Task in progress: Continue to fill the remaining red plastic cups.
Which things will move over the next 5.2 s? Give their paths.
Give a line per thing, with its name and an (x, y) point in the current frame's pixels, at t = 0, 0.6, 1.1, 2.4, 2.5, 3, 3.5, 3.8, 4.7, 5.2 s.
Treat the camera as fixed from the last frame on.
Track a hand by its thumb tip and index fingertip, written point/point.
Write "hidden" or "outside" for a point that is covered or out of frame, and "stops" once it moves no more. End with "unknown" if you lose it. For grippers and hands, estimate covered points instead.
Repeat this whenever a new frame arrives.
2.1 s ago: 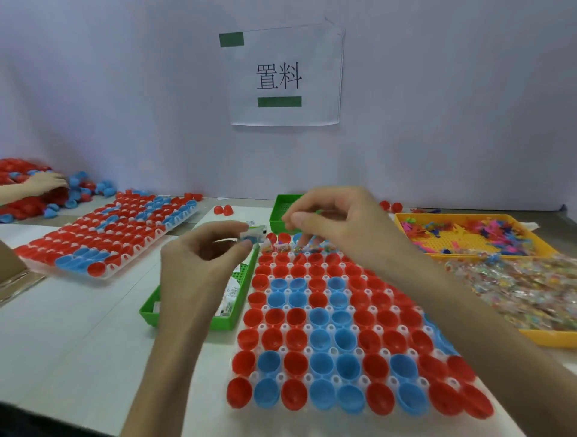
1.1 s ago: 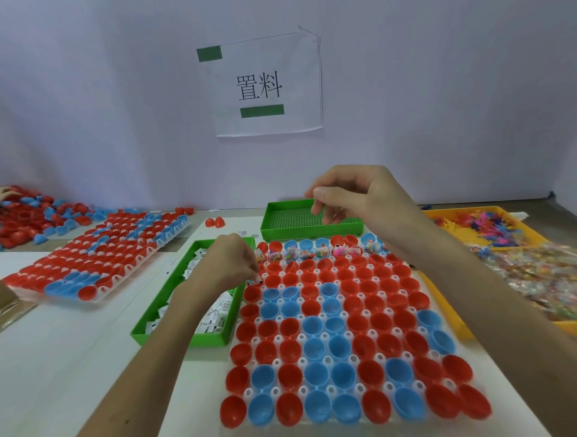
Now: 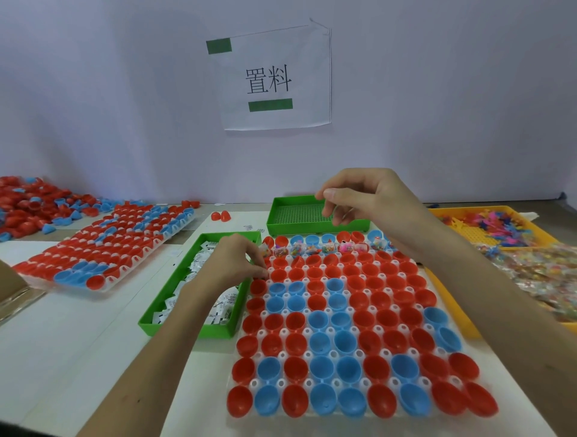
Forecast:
small white sachet: hidden hidden hidden hidden hidden hidden (240, 249) (200, 263) (206, 273) (298, 264)
clear candy packet: hidden hidden hidden hidden hidden hidden hidden hidden (380, 244) (356, 260)
left hand: (269, 276)/(267, 273) (256, 245)/(256, 257) (238, 279)/(241, 277) (241, 261)/(231, 239) (240, 259)/(235, 248) (235, 252)/(227, 256) (240, 252)/(233, 256) (207, 267)/(206, 257) (204, 277)/(209, 270) (309, 268)/(302, 271)
right hand: (326, 193)/(318, 198) (440, 186)/(438, 192) (450, 264)/(452, 265) (449, 227)/(449, 228) (448, 223)/(449, 224) (443, 226)/(439, 220) (414, 226)/(408, 223) (413, 235)/(407, 232) (388, 247)/(383, 230) (359, 268)/(359, 248)

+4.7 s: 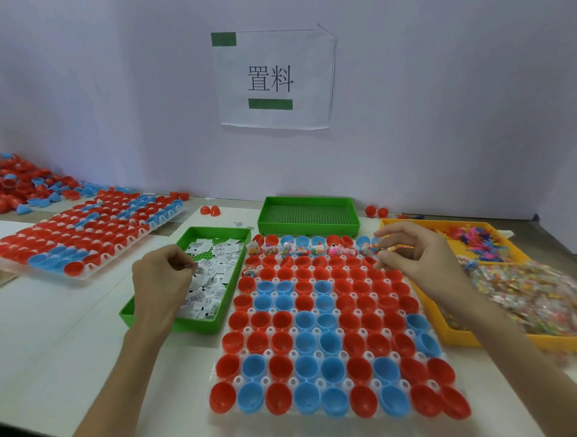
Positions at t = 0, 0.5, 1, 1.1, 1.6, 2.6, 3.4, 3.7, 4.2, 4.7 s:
small white sachet: (195, 266) (292, 263) (331, 312) (330, 313) (338, 293) (314, 294) (313, 295) (317, 296) (322, 292) (318, 288)
clear candy packet: (371, 250) (349, 263) (333, 313) (333, 313) (338, 296) (318, 299) (318, 301) (321, 303) (327, 299) (324, 293)
small dark blue toy: hidden hidden hidden hidden hidden hidden hidden hidden (423, 234) (386, 255)
left hand: (192, 270)/(199, 264) (302, 268)/(296, 270) (348, 315)/(348, 324) (348, 317)/(348, 326) (336, 305)/(340, 291) (310, 302)/(313, 300) (310, 303)/(315, 302) (314, 304)/(321, 303) (322, 301)/(321, 297) (328, 301)/(312, 294)
right hand: (379, 253)/(375, 236) (351, 270)/(352, 251) (333, 306)/(332, 297) (332, 310)/(328, 296) (336, 305)/(331, 282) (427, 256)/(422, 253) (439, 243)/(427, 245) (434, 250)/(424, 258) (441, 225)/(428, 224) (329, 297)/(328, 282)

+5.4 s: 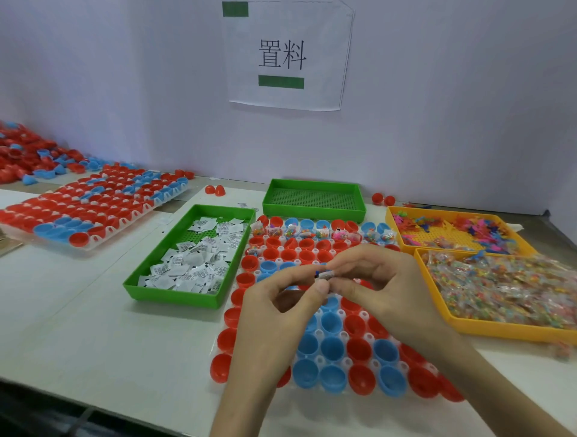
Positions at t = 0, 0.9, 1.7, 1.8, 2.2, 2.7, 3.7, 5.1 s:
clear candy packet: (325, 277) (270, 274) (251, 279) (251, 280) (249, 279) stops
left hand: (328, 282)/(330, 266) (267, 280)/(274, 275) (249, 274)/(252, 272) (245, 272)/(251, 272) (242, 274)/(246, 272) (215, 248)/(220, 249) (201, 259)/(206, 249) (210, 241)/(192, 218)
right hand: (327, 284)/(326, 266) (332, 277)/(327, 269) (373, 250)/(363, 246) (386, 242)/(377, 237) (445, 219)/(437, 215) (446, 250)/(445, 246) (445, 233)/(454, 235) (369, 258)/(369, 250)

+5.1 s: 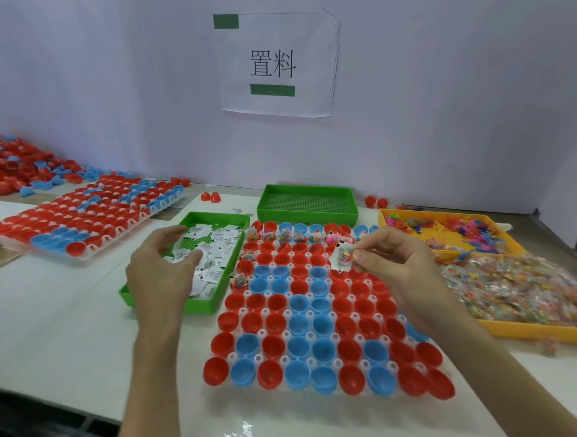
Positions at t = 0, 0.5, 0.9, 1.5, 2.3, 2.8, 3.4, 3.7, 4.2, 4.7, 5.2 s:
white sachet with candy packet: (343, 257) (331, 267) (340, 260) (333, 269) (351, 250) (341, 279) (296, 270) (293, 266) (278, 265) (279, 265) (304, 269)
left hand: (203, 247)/(185, 225) (328, 273)/(330, 274) (291, 267)/(296, 262) (320, 275)/(327, 269) (215, 256)/(196, 227) (340, 290)/(347, 276) (294, 279)/(295, 269) (291, 276)/(291, 261) (280, 272)/(278, 254) (279, 274)/(277, 255) (299, 279)/(300, 268)
right hand: (355, 260)/(356, 252) (337, 275)/(340, 264) (353, 264)/(356, 255) (340, 274)/(340, 260) (363, 256)/(359, 246) (339, 282)/(346, 275) (412, 223)/(411, 220) (399, 242)/(400, 245) (407, 233)/(408, 239) (407, 222)/(403, 221) (313, 265)/(310, 260)

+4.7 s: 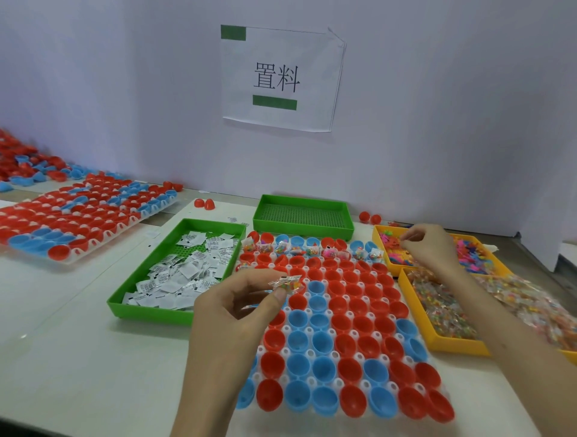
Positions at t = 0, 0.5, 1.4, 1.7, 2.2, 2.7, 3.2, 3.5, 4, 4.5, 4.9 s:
white sachet with candy packet: (288, 283) (310, 287) (286, 303) (220, 311) (218, 317) hidden hidden hidden (229, 336) (225, 334) (226, 331)
left hand: (286, 292)/(287, 273) (306, 298)/(309, 287) (284, 317)/(284, 310) (217, 316)/(225, 314) (228, 323)/(239, 321) (227, 326)/(238, 324) (228, 338)/(234, 337) (232, 337)/(240, 327) (229, 336)/(235, 332) (227, 330)/(239, 323) (230, 334)/(238, 313)
right hand: (403, 241)/(399, 240) (318, 283)/(317, 278) (301, 306)/(292, 296) (324, 284)/(316, 282) (330, 281)/(322, 279) (326, 285)/(317, 283) (325, 286)/(316, 286) (329, 283)/(319, 281) (327, 285)/(317, 285) (325, 288)/(316, 289) (358, 263)/(350, 260)

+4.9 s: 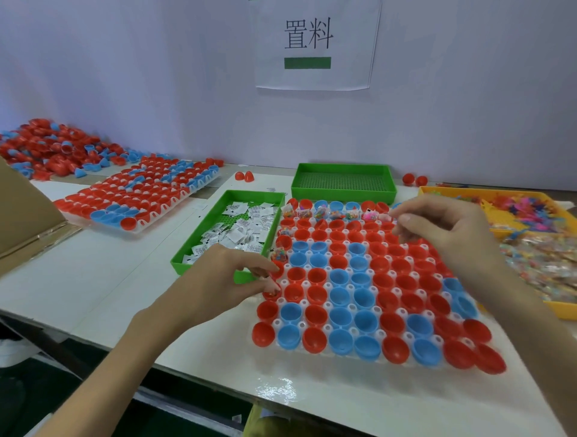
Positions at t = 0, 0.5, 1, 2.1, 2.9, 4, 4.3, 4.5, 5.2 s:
small white sachet: hidden hidden hidden (296, 214) (356, 245) (350, 235) (351, 240) (357, 246) (353, 250)
clear candy packet: hidden hidden hidden (423, 220) (369, 253) (359, 244) (357, 249) (362, 253) (358, 256)
small light blue toy: hidden hidden hidden hidden hidden (385, 213) (367, 235) hidden hidden
left hand: (276, 287)/(282, 270) (249, 238)/(244, 234) (241, 211)/(237, 210) (301, 214)/(303, 209) (365, 250)/(373, 238) (352, 237)/(362, 230) (353, 242)/(340, 214) (360, 248)/(349, 225) (354, 250)/(358, 238)
right hand: (400, 219)/(392, 216) (481, 246)/(479, 237) (520, 210)/(508, 218) (432, 212)/(425, 220) (409, 202)/(401, 220) (391, 219)/(389, 214) (370, 236)/(363, 230) (367, 243)/(363, 233) (367, 247)/(362, 237)

